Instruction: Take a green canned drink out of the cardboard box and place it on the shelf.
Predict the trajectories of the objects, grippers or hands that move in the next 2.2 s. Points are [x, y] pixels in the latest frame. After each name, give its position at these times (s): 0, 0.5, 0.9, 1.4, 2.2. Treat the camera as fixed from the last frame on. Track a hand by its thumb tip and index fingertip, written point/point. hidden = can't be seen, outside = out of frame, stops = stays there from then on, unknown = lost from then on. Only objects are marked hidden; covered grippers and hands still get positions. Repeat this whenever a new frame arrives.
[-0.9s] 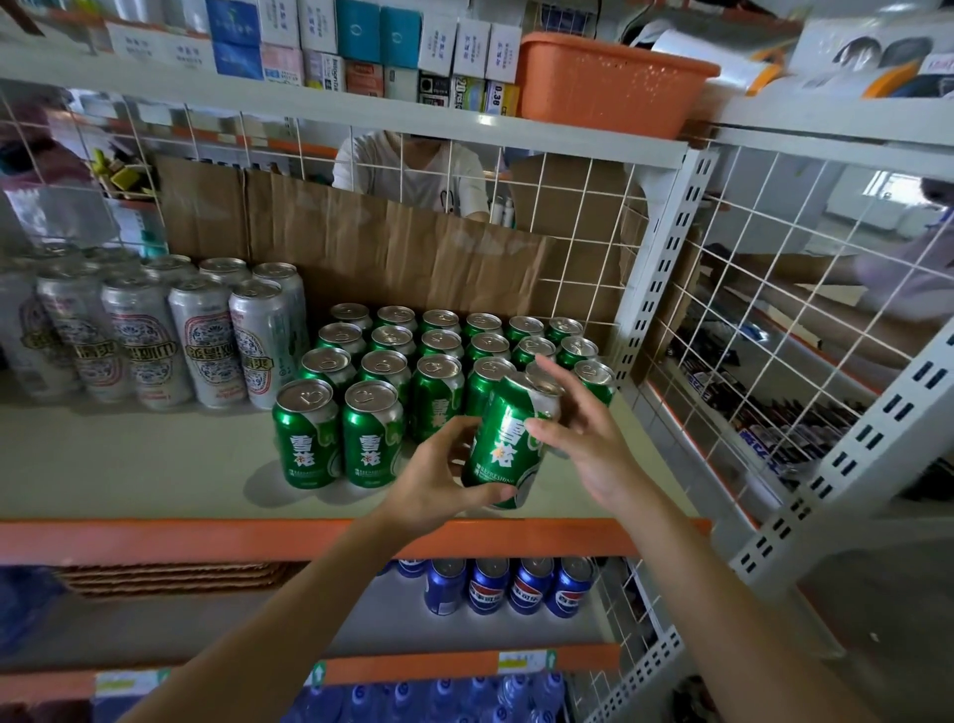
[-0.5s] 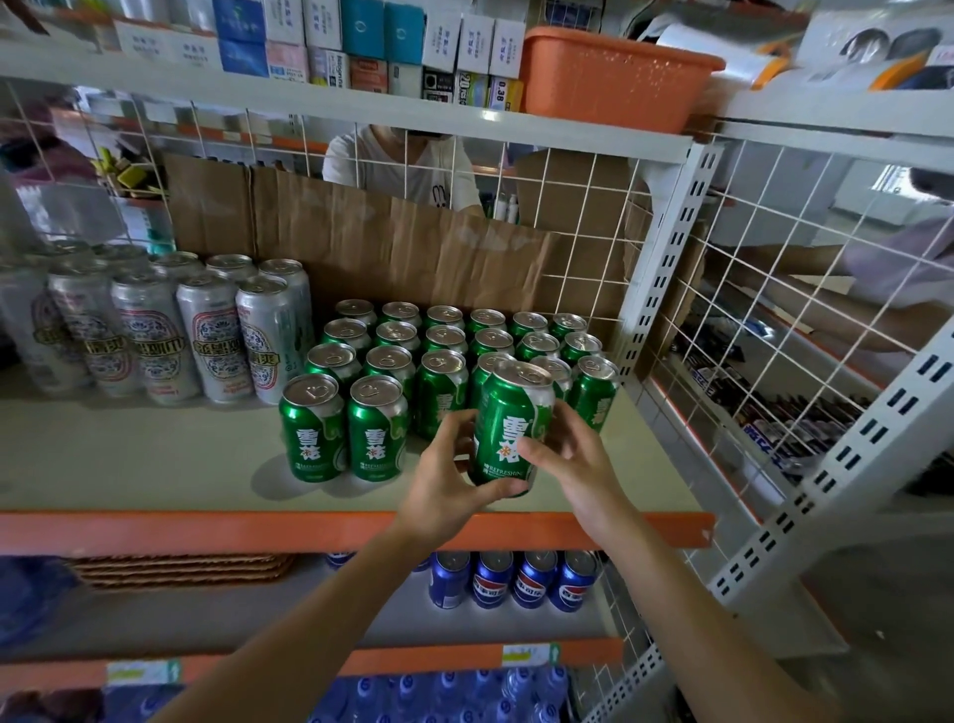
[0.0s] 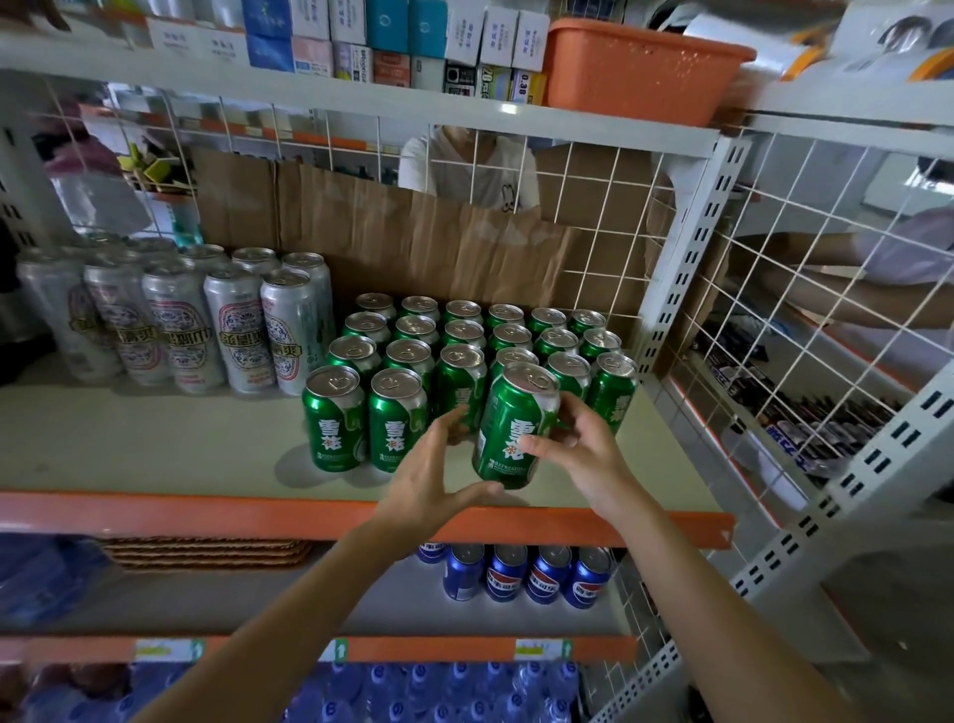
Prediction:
green beer can: [516, 426] [480, 431] [458, 426] stops
left hand: [508, 486]/[471, 413] [436, 542]/[435, 495] [426, 543]/[426, 500] [426, 541]/[427, 497] [415, 546]/[414, 501]
right hand: [515, 446]/[524, 403] [477, 450]/[489, 410] [454, 439]/[470, 399] [451, 437]/[471, 397] [457, 453]/[489, 413]

